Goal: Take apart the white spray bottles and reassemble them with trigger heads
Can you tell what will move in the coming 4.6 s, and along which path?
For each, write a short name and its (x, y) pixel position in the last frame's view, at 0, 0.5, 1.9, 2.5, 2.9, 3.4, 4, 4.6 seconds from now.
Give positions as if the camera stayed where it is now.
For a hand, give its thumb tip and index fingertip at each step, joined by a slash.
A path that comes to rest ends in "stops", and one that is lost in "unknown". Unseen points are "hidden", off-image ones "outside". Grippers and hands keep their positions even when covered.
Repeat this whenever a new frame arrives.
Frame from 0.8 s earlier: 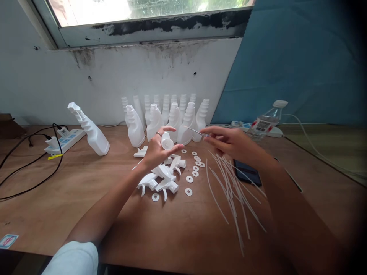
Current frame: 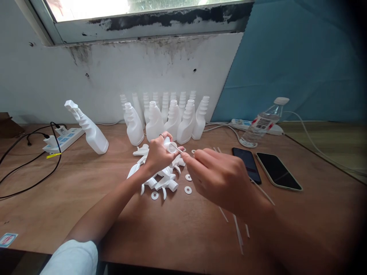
white trigger spray head: (170, 145) (175, 148) (137, 150) (127, 161) stops
white trigger spray head: (72, 107) (72, 107) (72, 107) (72, 107) (88, 101) (191, 143) (209, 146) hidden
white plastic bottle: (95, 137) (95, 137) (95, 137) (95, 137) (98, 132) (123, 95) (154, 141) (99, 137)
small clear-handled screwdriver: (185, 154) (216, 152) (220, 154) (219, 164) (218, 171) stops
left hand: (184, 150)/(171, 145) (192, 156)/(175, 149) (144, 155)/(136, 149) (88, 108)/(64, 98) (100, 125)/(90, 117) (156, 129)/(165, 122) (171, 150)/(184, 137) (107, 123)/(101, 115)
right hand: (192, 158)/(191, 166) (199, 153)/(203, 159) (221, 161)/(218, 161) unknown

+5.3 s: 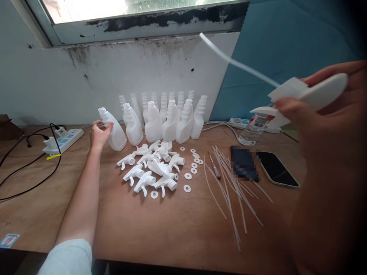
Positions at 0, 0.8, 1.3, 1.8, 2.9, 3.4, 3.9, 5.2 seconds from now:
white trigger spray head: hidden (201, 144) (191, 164) (193, 217) (174, 242) (164, 230) hidden (179, 202)
small clear-handled screwdriver: (215, 168) (215, 168) (215, 168) (215, 168) (218, 161) (204, 174) (209, 168) (207, 202)
translucent dip tube: hidden (196, 202) (218, 200) (248, 183) hidden hidden hidden hidden
white ring washer: (154, 195) (154, 195) (154, 195) (154, 195) (154, 195) (155, 194) hidden (190, 189)
left hand: (112, 124)/(102, 122) (199, 165)/(195, 152) (201, 183)/(194, 159) (193, 232)/(193, 214) (179, 245)/(169, 240) (158, 230)/(161, 235) unknown

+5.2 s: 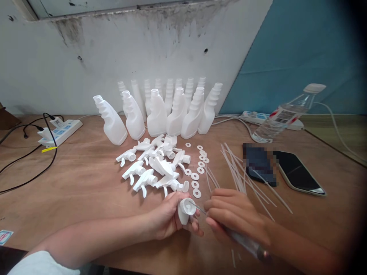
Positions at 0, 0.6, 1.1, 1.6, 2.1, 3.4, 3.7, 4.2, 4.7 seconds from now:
white trigger spray head: (186, 209) (187, 208) (187, 208) (186, 212) (185, 209) (186, 210) (185, 211) (186, 211) (195, 211)
small clear-handled screwdriver: (235, 235) (240, 234) (236, 212) (235, 208) (226, 192) (212, 184) (234, 161) (227, 170) (241, 160)
white ring washer: (189, 206) (191, 207) (191, 207) (189, 211) (188, 209) (197, 198) hidden hidden hidden
left hand: (189, 194)/(192, 205) (192, 192)/(188, 211) (192, 191)/(193, 215) (195, 197)/(191, 221) (194, 196)/(190, 219) (194, 198)/(193, 218) (194, 199)/(187, 219) (195, 199)/(187, 218) (198, 201)/(200, 208)
right hand: (209, 219)/(208, 225) (214, 216)/(215, 226) (215, 203)/(219, 214) (218, 201)/(224, 211) (212, 185)/(216, 196) (209, 171)/(208, 183) (223, 155)/(224, 162) (217, 165)/(222, 175) (238, 153)/(243, 165)

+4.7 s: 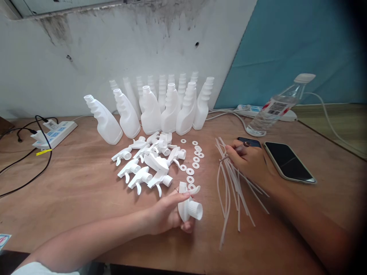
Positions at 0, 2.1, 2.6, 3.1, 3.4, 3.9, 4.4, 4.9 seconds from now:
white trigger spray head: (189, 205) (152, 160) stops
small clear-handled screwdriver: (232, 153) (219, 156) (213, 150) stops
right hand: (229, 147)/(234, 158) (212, 156)/(208, 152) (212, 154)/(208, 150) (212, 155)/(208, 151) (207, 157)/(207, 150) stops

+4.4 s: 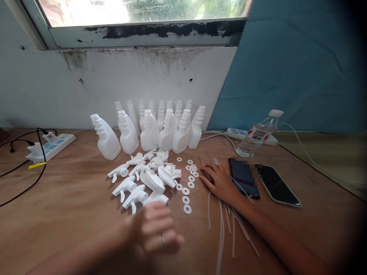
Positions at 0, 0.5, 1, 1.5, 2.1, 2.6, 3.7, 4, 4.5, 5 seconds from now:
white trigger spray head: (119, 171) (122, 172) (149, 203) (173, 226) (173, 229) (176, 229) (173, 231) (173, 231) (173, 232) (173, 227)
white ring washer: hidden hidden hidden (190, 188) (174, 218) (177, 220) hidden hidden hidden (173, 218)
left hand: (177, 234)/(163, 236) (118, 175)/(130, 170) (154, 205)/(157, 192) (176, 233)/(178, 218) (179, 233)/(180, 215) (176, 234)/(175, 207) (176, 228)/(176, 224) (175, 229)/(178, 223) (176, 229)/(174, 226) (174, 228)/(175, 216)
right hand: (202, 176)/(201, 170) (201, 176)/(201, 170) (194, 188)/(185, 183) (191, 192)/(183, 187) (180, 226)/(174, 219) (184, 227)/(179, 222) (183, 226)/(176, 224) (186, 223)/(175, 224) (186, 226)/(177, 224) (203, 196)/(193, 194)

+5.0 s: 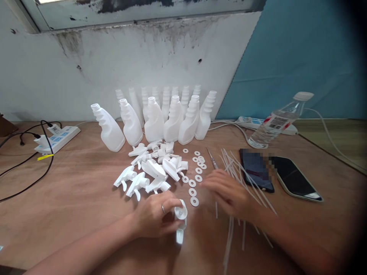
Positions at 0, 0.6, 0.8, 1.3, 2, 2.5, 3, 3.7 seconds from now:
white trigger spray head: (181, 221) (182, 222) (183, 222) (184, 222) (187, 224) (186, 226) (186, 254) (192, 252)
translucent dip tube: hidden hidden (248, 183) (217, 174) (201, 165) (201, 174) (190, 173) (228, 179)
left hand: (181, 221)/(183, 210) (181, 223)/(184, 205) (183, 226)/(186, 205) (185, 227)/(188, 206) (188, 228)/(191, 210) (189, 228)/(190, 212) (188, 251)/(188, 223) (114, 144)/(100, 137)
right hand: (212, 190)/(202, 188) (229, 168)/(225, 171) (231, 165)/(228, 164) (198, 204)/(196, 203) (192, 211)/(190, 217) (189, 212)/(192, 221) (190, 245)/(179, 240) (199, 224)/(191, 229)

